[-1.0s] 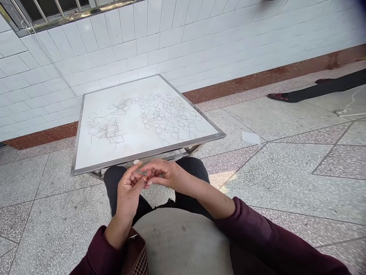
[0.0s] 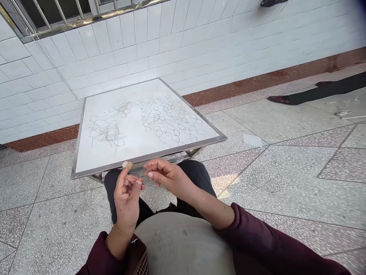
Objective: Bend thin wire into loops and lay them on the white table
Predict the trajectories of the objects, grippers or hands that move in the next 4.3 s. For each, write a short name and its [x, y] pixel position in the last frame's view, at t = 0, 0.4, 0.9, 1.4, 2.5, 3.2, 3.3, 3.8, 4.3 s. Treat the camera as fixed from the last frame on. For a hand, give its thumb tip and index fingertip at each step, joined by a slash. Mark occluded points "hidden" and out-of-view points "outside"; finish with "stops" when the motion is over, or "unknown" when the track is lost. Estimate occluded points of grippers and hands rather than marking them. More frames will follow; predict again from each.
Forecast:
thin dark wire piece: [143, 180] [142, 181] [141, 184] [139, 186] [143, 179] [134, 180] [134, 180] [135, 182] [138, 184]
left hand: [139, 179]/[129, 164] [139, 180]/[128, 166] [140, 184]/[130, 169] [142, 185]/[133, 170] [143, 184]/[138, 170] [128, 173]/[117, 164] [128, 173]/[117, 164] [130, 176]/[119, 164] [134, 178]/[125, 166]
right hand: [148, 172]/[144, 168] [149, 173]/[147, 171] [153, 175]/[150, 173] [151, 173]/[144, 179] [143, 173]/[141, 175] [138, 176]/[139, 180] [139, 176]/[138, 180] [138, 181]/[138, 183] [139, 181]/[144, 181]

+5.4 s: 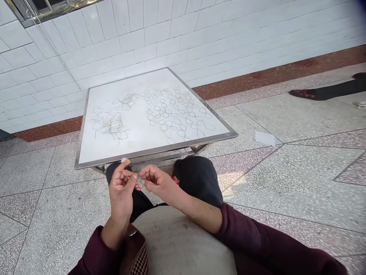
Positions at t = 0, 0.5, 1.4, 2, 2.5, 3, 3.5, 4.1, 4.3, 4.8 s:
left hand: [135, 173]/[127, 161] [136, 174]/[129, 162] [136, 174]/[128, 163] [134, 175]/[128, 163] [132, 174]/[129, 163] [137, 177]/[133, 165] [136, 177]/[131, 166] [137, 176]/[130, 164] [137, 176]/[130, 164] [138, 176]/[134, 166]
right hand: [140, 182]/[141, 176] [145, 178]/[140, 181] [143, 179]/[140, 181] [137, 178]/[137, 176] [139, 175]/[142, 175] [138, 176]/[143, 176] [138, 180]/[141, 178] [139, 182]/[141, 180] [139, 182]/[140, 181] [141, 180]/[141, 184]

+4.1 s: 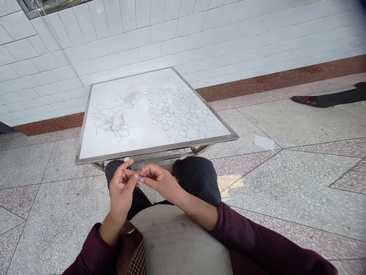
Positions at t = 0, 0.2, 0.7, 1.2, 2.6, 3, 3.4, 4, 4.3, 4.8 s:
right hand: [140, 178]/[142, 177] [140, 179]/[141, 178] [142, 177]/[142, 181] [142, 175]/[144, 179] [143, 177]/[141, 178] [144, 177]/[141, 181] [140, 177]/[141, 176] [143, 176]/[145, 176] [142, 177]/[143, 175] [144, 172]/[145, 172]

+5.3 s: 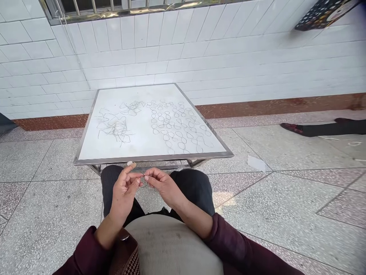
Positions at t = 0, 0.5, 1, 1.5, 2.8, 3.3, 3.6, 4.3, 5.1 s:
left hand: [141, 178]/[135, 165] [142, 181]/[140, 168] [141, 178]/[137, 169] [140, 178]/[136, 168] [146, 183]/[141, 170] [141, 178]/[137, 169] [137, 176]/[133, 169] [140, 179]/[137, 168] [140, 180]/[134, 167]
right hand: [144, 176]/[145, 178] [147, 175]/[148, 176] [142, 181]/[142, 183] [143, 179]/[141, 182] [149, 175]/[144, 176] [148, 174]/[144, 172] [140, 184]/[142, 182] [140, 184]/[137, 186] [143, 175]/[147, 177]

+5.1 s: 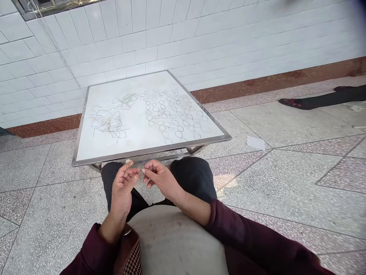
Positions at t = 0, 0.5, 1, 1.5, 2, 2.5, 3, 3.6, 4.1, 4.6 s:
left hand: [137, 175]/[130, 162] [133, 172]/[129, 164] [134, 173]/[129, 165] [134, 173]/[130, 166] [140, 175]/[136, 167] [141, 176]/[136, 166] [141, 179]/[137, 166] [138, 173]/[130, 160] [140, 172]/[133, 158] [137, 162]/[131, 152]
right hand: [140, 169]/[145, 171] [140, 170]/[145, 171] [140, 169]/[142, 173] [141, 170]/[141, 174] [140, 172]/[141, 176] [140, 173]/[142, 176] [139, 173]/[143, 178] [139, 172]/[142, 176] [141, 171]/[144, 175] [145, 164]/[141, 163]

